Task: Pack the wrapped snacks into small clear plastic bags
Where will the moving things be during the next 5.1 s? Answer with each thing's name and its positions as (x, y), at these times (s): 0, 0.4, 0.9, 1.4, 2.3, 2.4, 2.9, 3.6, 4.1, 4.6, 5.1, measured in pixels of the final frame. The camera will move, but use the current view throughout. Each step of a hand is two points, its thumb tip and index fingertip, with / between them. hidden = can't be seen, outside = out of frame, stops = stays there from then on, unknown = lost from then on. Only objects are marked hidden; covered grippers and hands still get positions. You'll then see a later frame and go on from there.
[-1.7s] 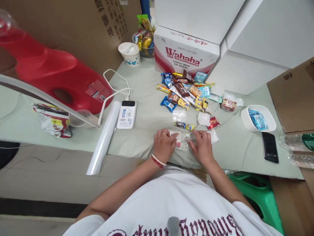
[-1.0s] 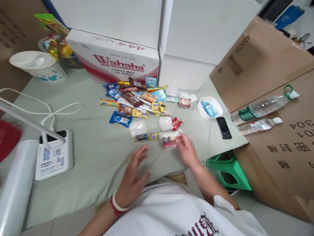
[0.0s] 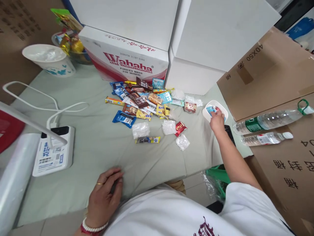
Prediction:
red and white snack in clear plastic: (215, 110) (218, 103) stops
clear plastic bag: (199, 102) (199, 102) (180, 135) (150, 157) (140, 162) (145, 161) (139, 171) (140, 167) (131, 173) (132, 167) (135, 162)
left hand: (121, 180)/(124, 175) (120, 180)/(125, 175) (145, 163)/(147, 161) (136, 160)/(138, 160) (145, 165)/(141, 154) (148, 160)/(148, 156) (129, 169)/(127, 170) (136, 166)/(136, 168) (135, 169)/(137, 170) (130, 169)/(130, 172) (129, 161)/(133, 164)
right hand: (211, 119)/(209, 113) (200, 99)/(201, 98) (181, 134)/(184, 136) (158, 154)/(162, 154) (150, 153)/(157, 154) (150, 153)/(156, 154) (154, 166)/(158, 162) (142, 172)/(146, 163) (136, 173)/(140, 167) (140, 165)/(146, 157) (144, 157)/(148, 154)

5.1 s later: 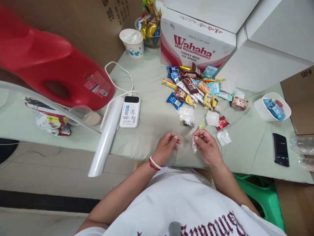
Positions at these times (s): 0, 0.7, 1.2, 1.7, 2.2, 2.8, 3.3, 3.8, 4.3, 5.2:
clear plastic bag: (191, 138) (186, 137) (185, 141) (185, 141) (187, 132) (193, 128) (190, 124) (180, 122) (191, 131) (188, 126)
left hand: (182, 136)/(180, 140) (182, 144)/(179, 150) (176, 131)/(177, 133) (187, 122)/(186, 127) (174, 120)/(172, 123) (176, 119)/(172, 120) (190, 121)/(189, 125) (157, 109)/(154, 116) (172, 133)/(169, 121) (171, 123)/(164, 120)
right hand: (195, 136)/(196, 135) (202, 129)/(203, 134) (193, 120)/(192, 122) (189, 122)/(191, 121) unknown

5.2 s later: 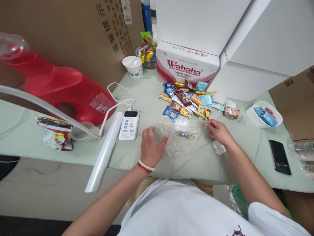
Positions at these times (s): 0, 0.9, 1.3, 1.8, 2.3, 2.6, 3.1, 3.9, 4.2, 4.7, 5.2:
clear plastic bag: (183, 136) (185, 146) (185, 146) (185, 146) (185, 146) (174, 147) (174, 147) (181, 147) (189, 145) (173, 141) (187, 145)
white biscuit stick packet: (182, 102) (182, 102) (181, 99) (199, 102) (200, 160) (184, 164) (195, 161) (182, 147) (182, 147) (174, 142) (187, 145)
left hand: (167, 135)/(160, 132) (166, 151)/(174, 142) (165, 161)/(165, 143) (165, 138)/(167, 139) (153, 144)/(148, 138) (165, 132)/(164, 134) (168, 137)/(172, 134) (160, 155)/(161, 156) (169, 134)/(168, 135) (165, 134)/(164, 134) (179, 143)/(181, 142)
right hand: (203, 124)/(205, 126) (193, 113)/(194, 104) (184, 108)/(188, 101) (198, 115)/(200, 100) (209, 167)/(201, 152) (193, 168)/(181, 156) (201, 168)/(192, 152) (205, 163)/(201, 163) (199, 130)/(197, 127) (185, 150)/(176, 147) (196, 147)/(191, 139)

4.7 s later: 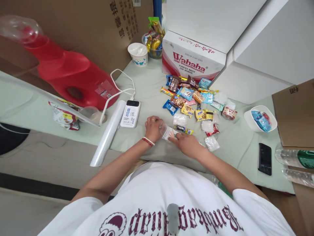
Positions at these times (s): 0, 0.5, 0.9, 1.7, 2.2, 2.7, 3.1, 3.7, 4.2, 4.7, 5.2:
clear plastic bag: (169, 133) (181, 139) (175, 135) (280, 118) (266, 117) stops
white biscuit stick packet: (170, 134) (181, 139) (175, 135) (280, 118) (266, 117) stops
clear plastic bag: (212, 143) (212, 143) (212, 143) (212, 143) (212, 143) (193, 142) (182, 133) (180, 133) (175, 133) (178, 138) (177, 140)
left hand: (162, 126)/(162, 125) (174, 135)/(177, 135) (174, 136)/(171, 133) (178, 144)/(181, 135) (154, 147)/(153, 141) (189, 140)/(186, 143) (183, 136)/(181, 140) (173, 131)/(170, 135) (173, 133)/(172, 135) (167, 131)/(166, 135) (167, 138)/(166, 130)
right hand: (179, 142)/(171, 139) (190, 142)/(186, 134) (182, 137)/(179, 136) (283, 119)/(280, 116) (255, 121)/(252, 122) (196, 146)/(195, 147) (182, 140)/(181, 139) (198, 128)/(197, 131) (173, 137)/(173, 139) (194, 140)/(194, 143) (181, 133)/(181, 134)

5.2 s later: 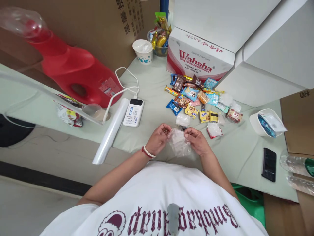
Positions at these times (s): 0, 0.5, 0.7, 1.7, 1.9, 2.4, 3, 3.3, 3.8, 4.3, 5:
clear plastic bag: (180, 142) (174, 139) (178, 132) (174, 131) (175, 132) (174, 133) (176, 135) (177, 136) (176, 139) (173, 141) (176, 138)
left hand: (170, 139)/(169, 131) (168, 128)/(165, 127) (165, 125)/(161, 129) (158, 119)/(165, 118) (161, 120)/(169, 120) (158, 120)/(166, 120) (161, 123)/(168, 123) (159, 120)/(167, 121) (160, 123)/(163, 126) unknown
right hand: (184, 134)/(184, 135) (182, 134)/(182, 133) (195, 126)/(196, 126) (186, 135)/(187, 134) (182, 137)/(182, 131) (188, 139)/(186, 135) (188, 137)/(186, 138) (192, 137)/(192, 137) (196, 144)/(195, 141) (191, 138)/(193, 135) (215, 122)/(211, 113)

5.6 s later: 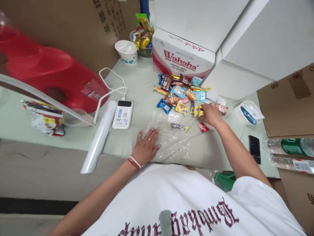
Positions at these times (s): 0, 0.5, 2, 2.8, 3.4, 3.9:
yellow snack packet with black stripe: (198, 111) (186, 128) (170, 139) (170, 139) (164, 138) (173, 136)
dark blue and yellow snack stick: (180, 127) (190, 121) (187, 120) stops
left hand: (159, 145)/(160, 131) (157, 149)/(156, 134) (151, 152)/(155, 151) (160, 130)/(160, 120) (159, 132)/(154, 136) (168, 135)/(172, 135)
right hand: (200, 115)/(200, 108) (183, 135)/(183, 126) (180, 163)/(177, 154) (173, 125)/(168, 122) (167, 145)/(161, 145) (180, 140)/(174, 138)

